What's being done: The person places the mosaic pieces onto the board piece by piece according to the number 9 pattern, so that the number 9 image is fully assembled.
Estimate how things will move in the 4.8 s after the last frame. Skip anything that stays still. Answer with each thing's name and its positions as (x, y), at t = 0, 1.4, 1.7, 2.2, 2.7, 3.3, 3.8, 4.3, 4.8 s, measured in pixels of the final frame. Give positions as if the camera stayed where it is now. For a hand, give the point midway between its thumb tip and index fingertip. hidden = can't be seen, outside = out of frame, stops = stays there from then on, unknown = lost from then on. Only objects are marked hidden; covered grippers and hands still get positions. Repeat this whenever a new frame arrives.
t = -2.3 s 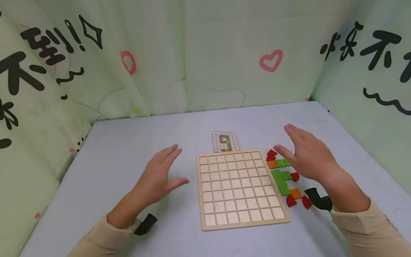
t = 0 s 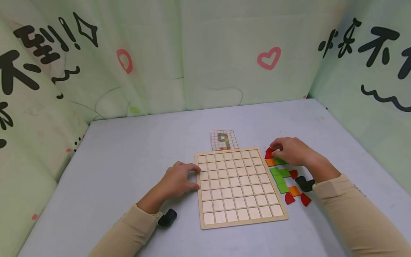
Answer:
red quarter-circle mosaic piece: (270, 150) (268, 146) (268, 146) (268, 146) (269, 146) (269, 145) (269, 145) (269, 143) (264, 141)
right hand: (275, 150) (271, 144) (271, 144) (272, 144) (274, 143) (271, 144) (271, 143) (270, 141) (264, 141)

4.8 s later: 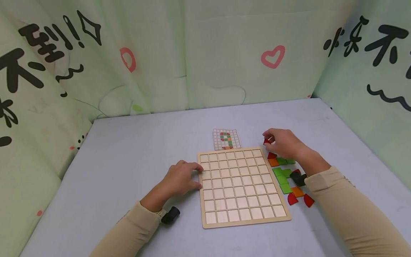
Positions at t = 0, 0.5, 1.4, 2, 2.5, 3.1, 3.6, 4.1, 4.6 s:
red quarter-circle mosaic piece: (267, 141) (260, 142) (250, 148) (247, 153) (246, 157) (245, 160) (244, 161) stops
right hand: (268, 140) (261, 142) (252, 149) (248, 153) (247, 157) (247, 159) (246, 161) stops

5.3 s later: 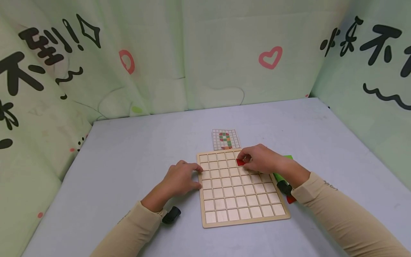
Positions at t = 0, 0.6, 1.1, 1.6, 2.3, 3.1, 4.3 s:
right hand: (245, 163) (246, 164) (247, 162) (253, 155) (272, 147) (287, 153) (289, 157)

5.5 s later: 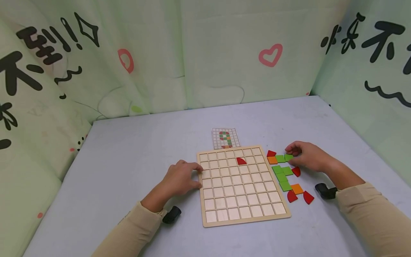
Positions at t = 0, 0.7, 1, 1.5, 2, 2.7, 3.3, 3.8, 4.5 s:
green square mosaic piece: (288, 158) (289, 157) (289, 157) (289, 157) (290, 155) (288, 151) (279, 148) (268, 147) (254, 148)
right hand: (290, 156) (289, 156) (289, 156) (289, 156) (289, 155) (287, 150) (280, 146) (270, 145) (257, 147)

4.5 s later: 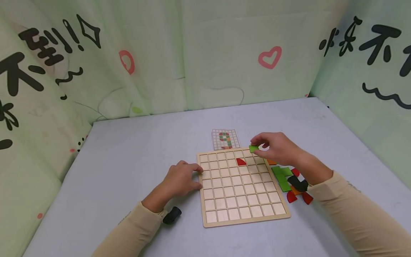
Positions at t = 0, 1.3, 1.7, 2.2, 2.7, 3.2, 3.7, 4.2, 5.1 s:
green square mosaic piece: (254, 148) (238, 155) (234, 156) (232, 159) (232, 160) stops
right hand: (257, 147) (242, 152) (238, 154) (236, 156) (235, 158) (235, 159) stops

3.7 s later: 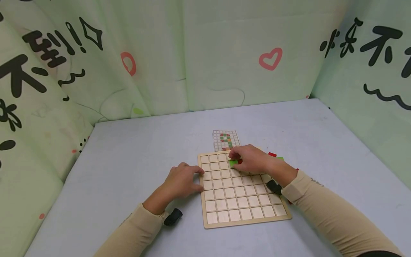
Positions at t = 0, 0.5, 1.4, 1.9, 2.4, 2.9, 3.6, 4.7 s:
right hand: (236, 162) (236, 163) (236, 162) (235, 163) (235, 163) (234, 162) (235, 156) (258, 154)

